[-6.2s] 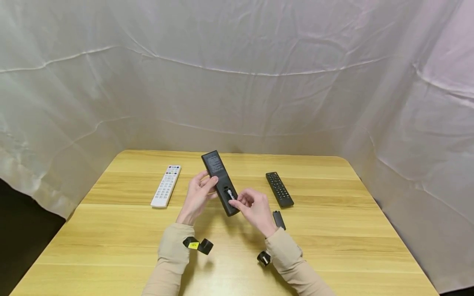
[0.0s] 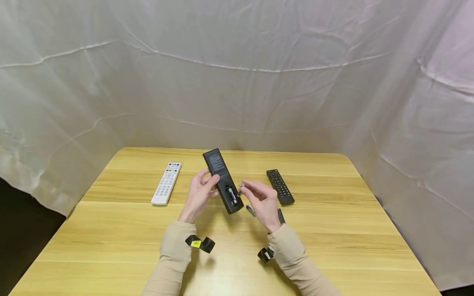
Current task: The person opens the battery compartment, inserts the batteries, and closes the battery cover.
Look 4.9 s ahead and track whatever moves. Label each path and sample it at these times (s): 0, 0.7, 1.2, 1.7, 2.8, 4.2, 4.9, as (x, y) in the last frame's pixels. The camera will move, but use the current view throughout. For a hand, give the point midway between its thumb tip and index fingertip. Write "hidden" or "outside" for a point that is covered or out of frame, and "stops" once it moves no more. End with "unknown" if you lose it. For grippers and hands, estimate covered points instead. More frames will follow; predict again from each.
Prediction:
silver and blue battery: (241, 190) (235, 192) (233, 196) stops
right hand: (244, 186) (235, 191) (233, 194) (232, 195) (232, 194) (247, 186) (273, 192)

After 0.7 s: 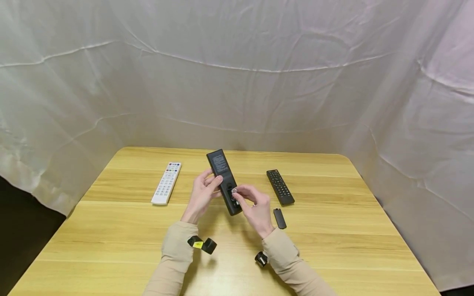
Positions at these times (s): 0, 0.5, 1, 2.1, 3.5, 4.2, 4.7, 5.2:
right hand: (236, 191) (233, 194) (232, 195) (232, 194) (247, 186) (273, 192) (278, 208) (278, 214)

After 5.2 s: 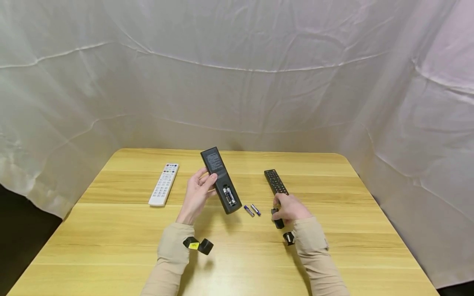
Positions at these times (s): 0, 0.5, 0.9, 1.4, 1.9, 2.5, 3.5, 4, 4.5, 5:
black battery cover: (278, 219) (278, 219) (277, 219) (277, 219) (275, 217) (266, 199) (248, 189) (240, 193) (237, 198) (236, 200)
left hand: (217, 170) (217, 171) (219, 171) (219, 171) (219, 172) (219, 172) (222, 174) (223, 174) stops
right hand: (276, 214) (276, 215) (277, 214) (276, 215) (273, 211) (266, 194) (248, 186) (241, 190) (237, 194) (236, 196)

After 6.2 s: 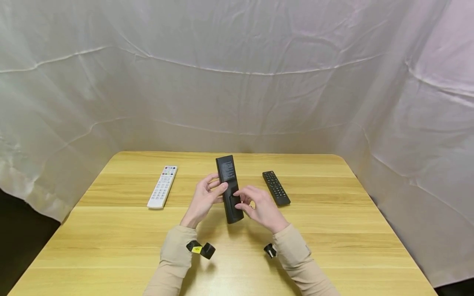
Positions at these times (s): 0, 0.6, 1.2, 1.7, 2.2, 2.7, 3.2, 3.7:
large black remote with white buttons: (230, 188) (230, 188) (227, 186) (227, 186) (224, 185) (224, 186) (221, 186) (211, 181)
left hand: (228, 180) (227, 179) (224, 176) (224, 177) (220, 177) (218, 179) (217, 176) (211, 169)
right hand: (236, 201) (233, 201) (231, 198) (231, 198) (246, 185) (256, 180) stops

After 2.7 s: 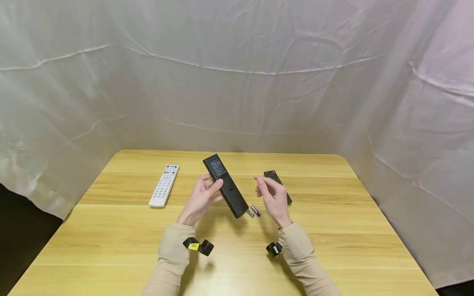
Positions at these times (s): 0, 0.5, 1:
large black remote with white buttons: (226, 185) (223, 185) (213, 180)
left hand: (220, 178) (219, 175) (213, 169)

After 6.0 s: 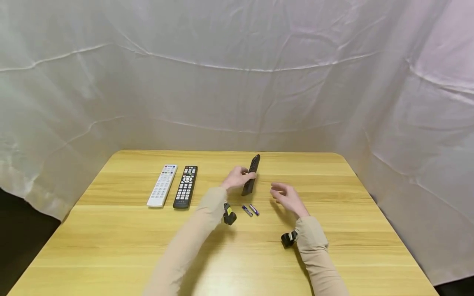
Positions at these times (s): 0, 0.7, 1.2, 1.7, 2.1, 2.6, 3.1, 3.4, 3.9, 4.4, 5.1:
small black remote: (251, 175) (234, 182) (229, 184) (228, 185) (230, 185) (232, 186) (234, 189) (236, 191) stops
left hand: (254, 175) (234, 179) (232, 183) (231, 183) (233, 183) (232, 180) (235, 182) (237, 184) stops
right hand: (272, 188) (267, 188) (250, 188) (240, 191) (234, 194) (234, 194) (236, 196) (237, 199) stops

